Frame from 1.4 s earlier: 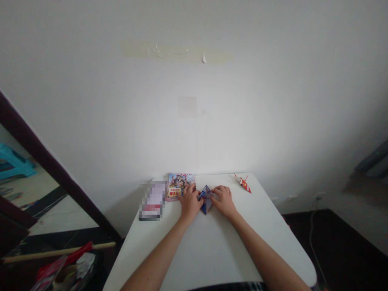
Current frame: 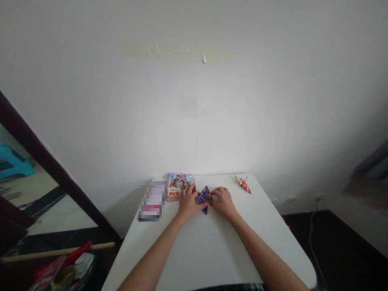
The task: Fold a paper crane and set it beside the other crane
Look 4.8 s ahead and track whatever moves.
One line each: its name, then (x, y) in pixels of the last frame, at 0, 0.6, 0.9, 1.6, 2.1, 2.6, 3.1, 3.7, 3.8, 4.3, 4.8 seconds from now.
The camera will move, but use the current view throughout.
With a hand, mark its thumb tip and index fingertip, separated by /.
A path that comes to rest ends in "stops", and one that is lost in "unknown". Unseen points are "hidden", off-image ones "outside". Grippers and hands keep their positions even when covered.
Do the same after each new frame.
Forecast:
red and blue printed origami paper: (204, 197) (204, 198) (204, 197) (204, 200) (204, 200) (206, 204) (204, 205) (203, 205) (203, 205) (205, 205) (206, 205)
left hand: (205, 204)/(201, 197) (206, 206)/(201, 196) (206, 207)/(201, 195) (207, 207)/(202, 196) (207, 208)/(202, 196) (203, 197)/(201, 196) (203, 194)/(203, 194) (205, 194)/(203, 194) (206, 197)/(203, 194) stops

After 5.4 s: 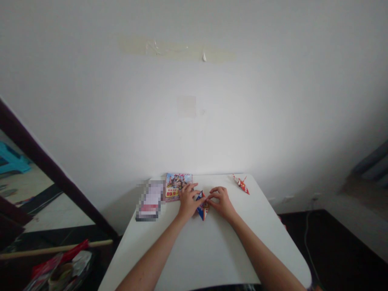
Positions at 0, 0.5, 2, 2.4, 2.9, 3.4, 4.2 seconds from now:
left hand: (204, 198)/(202, 196) (203, 197)/(201, 197) (202, 196)/(202, 193) (202, 196)/(202, 197) (199, 192)/(199, 194) (200, 193)/(200, 193) (198, 191)/(200, 192)

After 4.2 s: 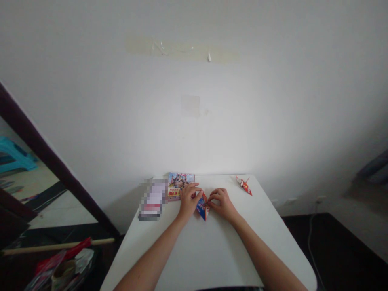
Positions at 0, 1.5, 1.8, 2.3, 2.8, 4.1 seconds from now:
red and blue printed origami paper: (203, 206) (210, 199) (210, 199) (209, 204) (211, 197) (209, 201)
left hand: (200, 191)/(202, 192) (200, 196)/(204, 193) (202, 196)/(204, 193) (204, 196)/(205, 191) (202, 196)/(205, 192) (204, 200)/(204, 194)
right hand: (208, 203)/(208, 203) (215, 196)/(213, 195) (216, 195)/(215, 195) (213, 196)/(213, 198) (217, 194)/(216, 195) (213, 199)/(212, 196)

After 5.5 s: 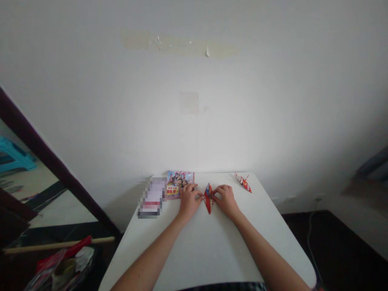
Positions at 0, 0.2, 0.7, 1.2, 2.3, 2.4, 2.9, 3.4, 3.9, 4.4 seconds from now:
red and blue printed origami paper: (209, 197) (209, 197) (209, 198) (210, 200) (209, 201) (209, 200) (208, 201) (208, 202) (208, 205) (209, 208)

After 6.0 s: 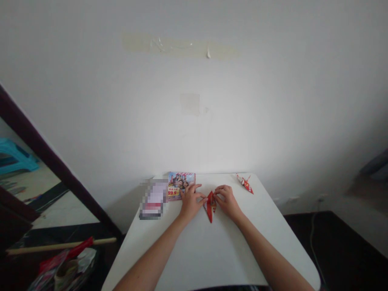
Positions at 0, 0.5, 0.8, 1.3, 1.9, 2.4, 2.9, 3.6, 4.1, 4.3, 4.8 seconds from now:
red and blue printed origami paper: (210, 205) (211, 205) (210, 207) (209, 208) (208, 211) (207, 214) (206, 210) (205, 208) (205, 207) (205, 207) (209, 201)
left hand: (205, 199)/(206, 199) (205, 198)/(207, 198) (205, 199)/(206, 200) (205, 198)/(206, 198) (206, 199)/(207, 199) (206, 199)/(206, 199) (204, 195)/(205, 195) (203, 193)/(204, 193) (203, 192)/(204, 193) (202, 191)/(204, 192) (203, 198)/(204, 194)
right hand: (214, 196)/(213, 196) (215, 195)/(213, 196) (213, 197)/(213, 197) (212, 198)/(212, 199) (212, 200)/(211, 199) (210, 202)/(210, 202) (210, 203)/(210, 204) (210, 204)/(210, 203) (210, 205)/(209, 204) (210, 203)/(210, 203) (213, 199)/(213, 199)

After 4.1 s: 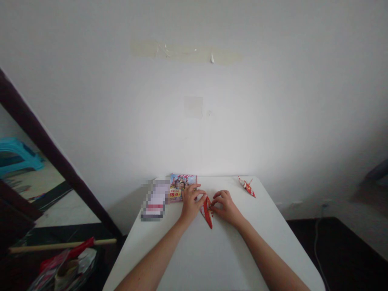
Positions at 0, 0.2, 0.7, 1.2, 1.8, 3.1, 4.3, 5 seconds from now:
left hand: (204, 194)/(206, 195) (204, 194)/(205, 194) (204, 201)/(206, 197) (204, 203)/(205, 202) (204, 202)/(203, 205) (208, 202)/(208, 200) stops
right hand: (211, 208)/(211, 207) (211, 206)/(211, 206) (214, 202)/(215, 202) stops

